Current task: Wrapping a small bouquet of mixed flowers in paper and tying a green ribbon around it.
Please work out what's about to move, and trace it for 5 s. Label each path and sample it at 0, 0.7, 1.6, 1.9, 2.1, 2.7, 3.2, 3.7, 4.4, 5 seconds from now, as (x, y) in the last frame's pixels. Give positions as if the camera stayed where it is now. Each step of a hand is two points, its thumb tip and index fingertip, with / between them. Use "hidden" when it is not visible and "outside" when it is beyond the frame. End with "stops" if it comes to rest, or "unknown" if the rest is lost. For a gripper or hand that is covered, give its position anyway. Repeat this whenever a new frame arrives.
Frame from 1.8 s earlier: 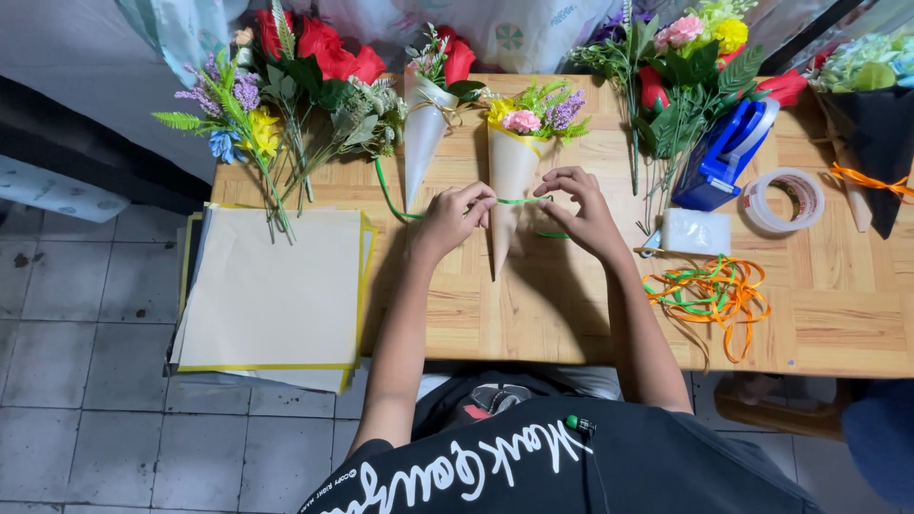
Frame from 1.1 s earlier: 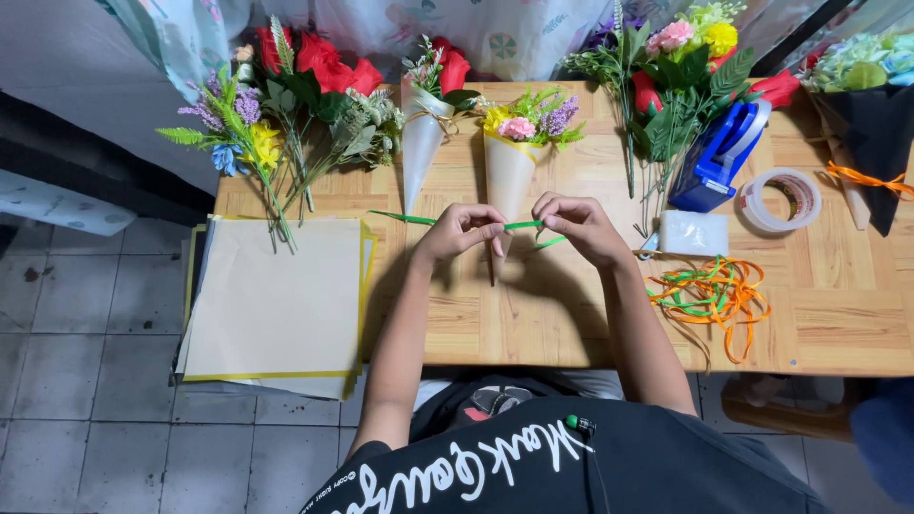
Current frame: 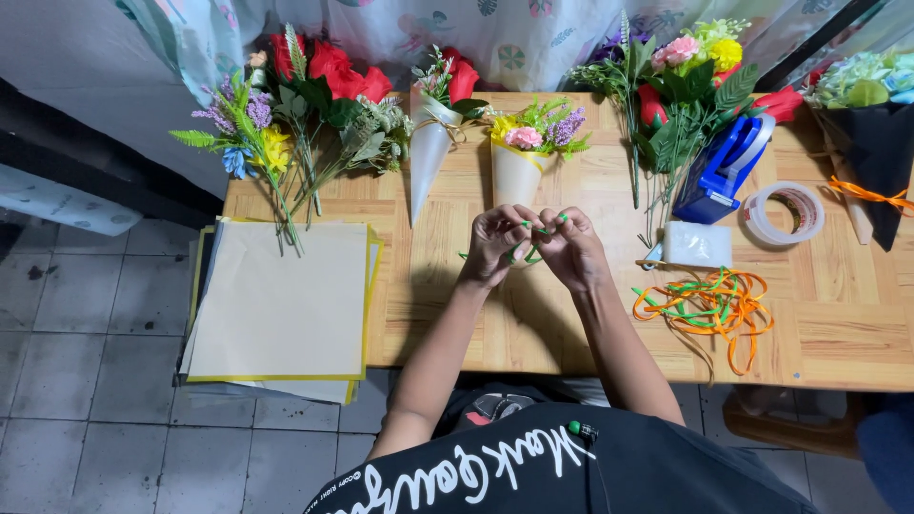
green ribbon: (533, 243) (533, 249) (517, 250) (513, 251) (513, 249) (514, 237) stops
left hand: (527, 230)/(522, 229) (516, 232)/(513, 241) (506, 222)/(507, 222) (502, 222)/(505, 225) (503, 225)/(505, 223) (508, 231)/(516, 226) (510, 229)/(525, 225) (512, 227)/(517, 224) (507, 224)/(509, 224) (509, 226)/(503, 206)
right hand: (565, 220)/(563, 223) (556, 232)/(552, 231) (534, 233)/(531, 226) (530, 235)/(528, 229) (529, 235)/(527, 228) (516, 250)/(519, 217) (515, 240)/(517, 225) (517, 235)/(519, 226) (510, 231)/(515, 218) (520, 231)/(517, 224)

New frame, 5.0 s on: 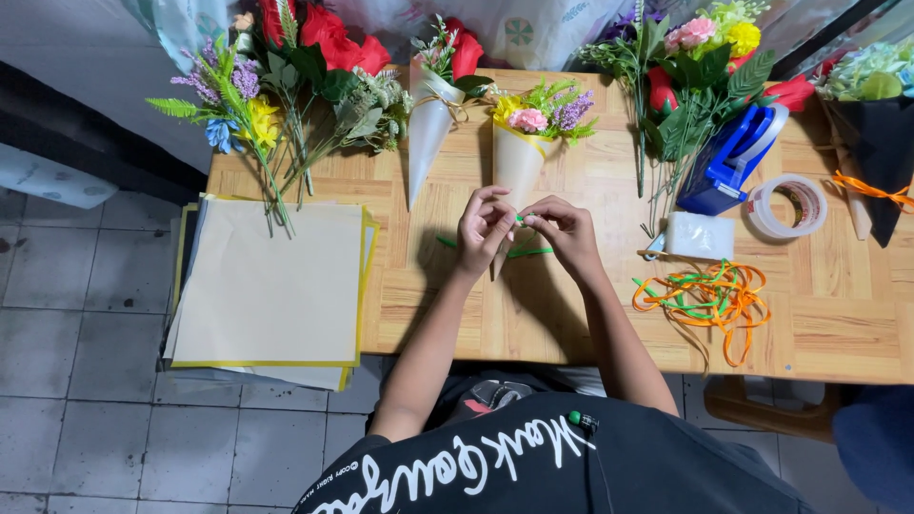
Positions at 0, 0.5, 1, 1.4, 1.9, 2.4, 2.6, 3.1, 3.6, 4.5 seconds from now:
green ribbon: (518, 221) (528, 218) (526, 214) (524, 205) (528, 200) (533, 203) (521, 204) (516, 221) (538, 229) (534, 217)
left hand: (513, 213)/(507, 192) (519, 219)/(515, 218) (520, 217)/(516, 222) (494, 209)/(499, 218) (489, 203)/(496, 212) (499, 202)/(502, 207) (489, 198)/(494, 203) (488, 197)/(494, 202) (522, 220)/(519, 212) (528, 217)/(525, 220)
right hand: (523, 219)/(521, 211) (534, 213)/(528, 219) (537, 209)/(532, 208) (549, 199)/(546, 194) (566, 195)/(561, 190) (538, 223)/(544, 189) (545, 215)/(542, 207) (533, 248)/(520, 236) (547, 218)/(554, 246) (537, 214)/(537, 212)

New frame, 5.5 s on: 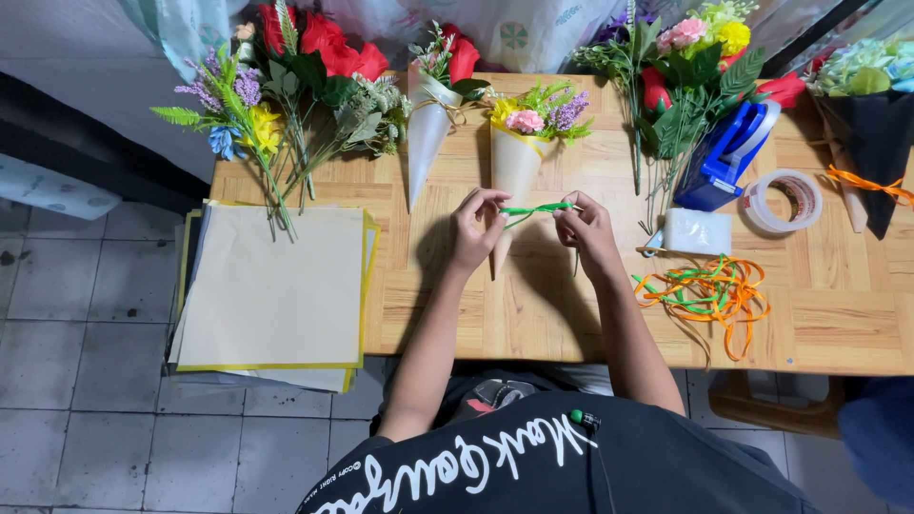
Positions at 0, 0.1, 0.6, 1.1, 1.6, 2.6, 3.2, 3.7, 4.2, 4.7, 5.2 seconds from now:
green ribbon: (534, 210) (534, 209) (529, 205) (528, 207) (528, 208) (518, 207) (515, 208) (522, 181) (511, 149) stops
left hand: (507, 213)/(509, 199) (505, 212)/(507, 199) (494, 207)/(500, 199) (495, 205)/(504, 198) (497, 205)/(507, 208) (483, 202)/(497, 209) (491, 203)/(503, 211) (534, 206)/(530, 204) (509, 235)/(520, 248) (502, 252)/(506, 266) (483, 216)/(482, 220)
right hand: (554, 212)/(560, 212) (554, 210)/(561, 211) (551, 205)/(561, 206) (554, 206)/(549, 203) (558, 205)/(548, 194) (555, 207)/(553, 173) (519, 210)/(521, 206) (525, 182)/(526, 175) (517, 147)/(521, 145) (527, 143)/(526, 141) (556, 158)/(554, 168)

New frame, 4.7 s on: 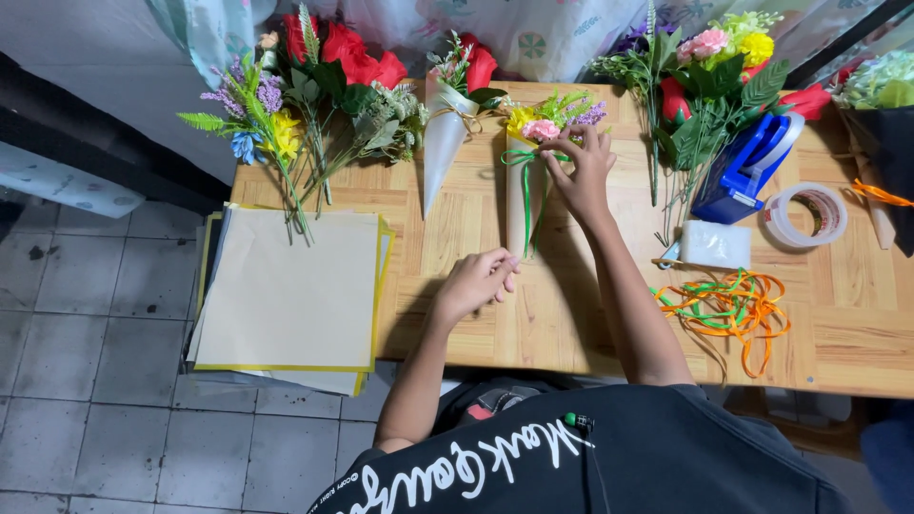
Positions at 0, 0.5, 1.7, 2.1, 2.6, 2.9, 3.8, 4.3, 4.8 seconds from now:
piece of clear tape: hidden hidden hidden hidden (753, 200) (736, 208) (722, 210) (649, 190) (563, 171)
left hand: (515, 261)/(519, 275) (497, 224)/(495, 228) (490, 199)/(476, 223) (491, 200)/(476, 224) (492, 200)/(476, 224) (492, 199)/(477, 224) (492, 198)/(481, 225) (516, 165)/(509, 145) (535, 174)/(532, 167)
right hand: (543, 152)/(542, 150) (572, 168)/(570, 178) (780, 188)/(773, 199) (753, 187)/(754, 188) (761, 202)/(758, 203) (740, 211)/(739, 207) (722, 211)/(724, 208) (649, 193)/(654, 186) (564, 183)/(568, 173)

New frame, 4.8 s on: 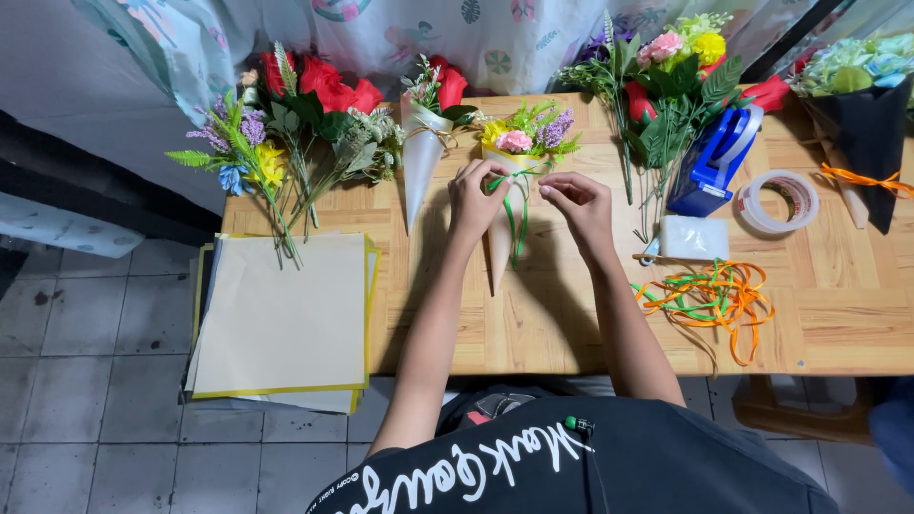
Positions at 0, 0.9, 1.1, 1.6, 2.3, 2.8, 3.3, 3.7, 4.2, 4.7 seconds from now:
left hand: (510, 182)/(507, 176) (511, 191)/(509, 190) (512, 191)/(510, 191) (519, 187)/(507, 171) (512, 180)/(497, 155) (508, 173)/(503, 154) (510, 167)/(509, 147) (508, 168)/(503, 145) (509, 171)/(498, 140) (504, 170)/(495, 136)
right hand: (537, 188)/(540, 179) (514, 184)/(515, 175) (514, 185)/(516, 174) (519, 186)/(528, 155) (541, 172)/(545, 150) (521, 176)/(522, 168) (518, 172)/(519, 165) (517, 172)/(520, 166) (525, 161)/(522, 154) (508, 167)/(516, 160)

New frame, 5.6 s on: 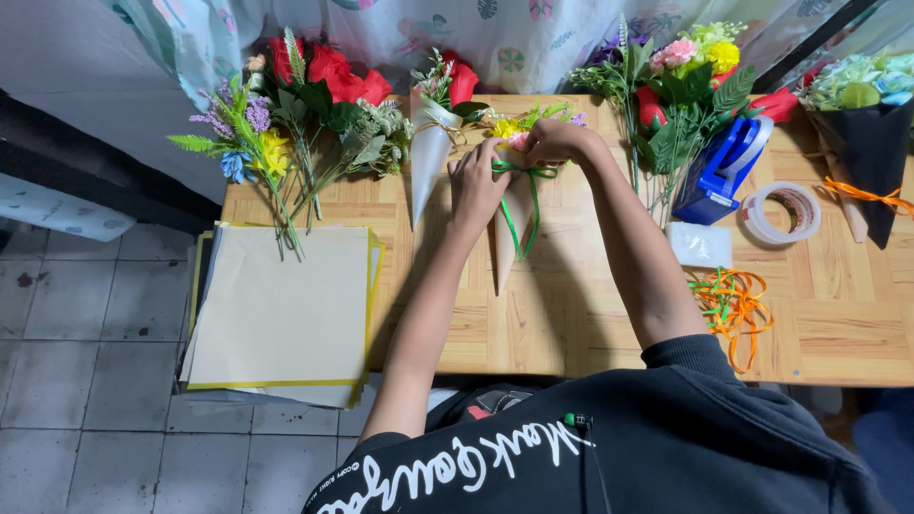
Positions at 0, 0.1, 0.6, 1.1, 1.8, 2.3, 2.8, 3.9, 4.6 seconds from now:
green ribbon: (521, 170) (520, 169) (521, 170) (521, 169) (520, 172) (518, 169) (515, 173) (515, 173) (518, 152)
mixed bouquet in tan paper cone: (517, 178) (517, 178) (517, 179) (517, 178) (517, 178) (516, 176) (516, 179) (515, 180) (517, 159)
left hand: (514, 173)/(503, 143) (515, 176)/(502, 143) (515, 180)/(519, 173) (514, 180)/(516, 178) (498, 178)/(501, 177) (477, 184)/(482, 182) (478, 188)/(482, 185) (469, 185)/(475, 174) (443, 190)/(439, 168)
right hand: (523, 166)/(527, 165) (524, 164)/(527, 163) (522, 164)/(528, 164) (523, 164)/(526, 164) (520, 174)/(525, 167) (521, 169)/(525, 160) (524, 171)/(522, 164) (484, 238)/(545, 190) (504, 209)/(546, 161)

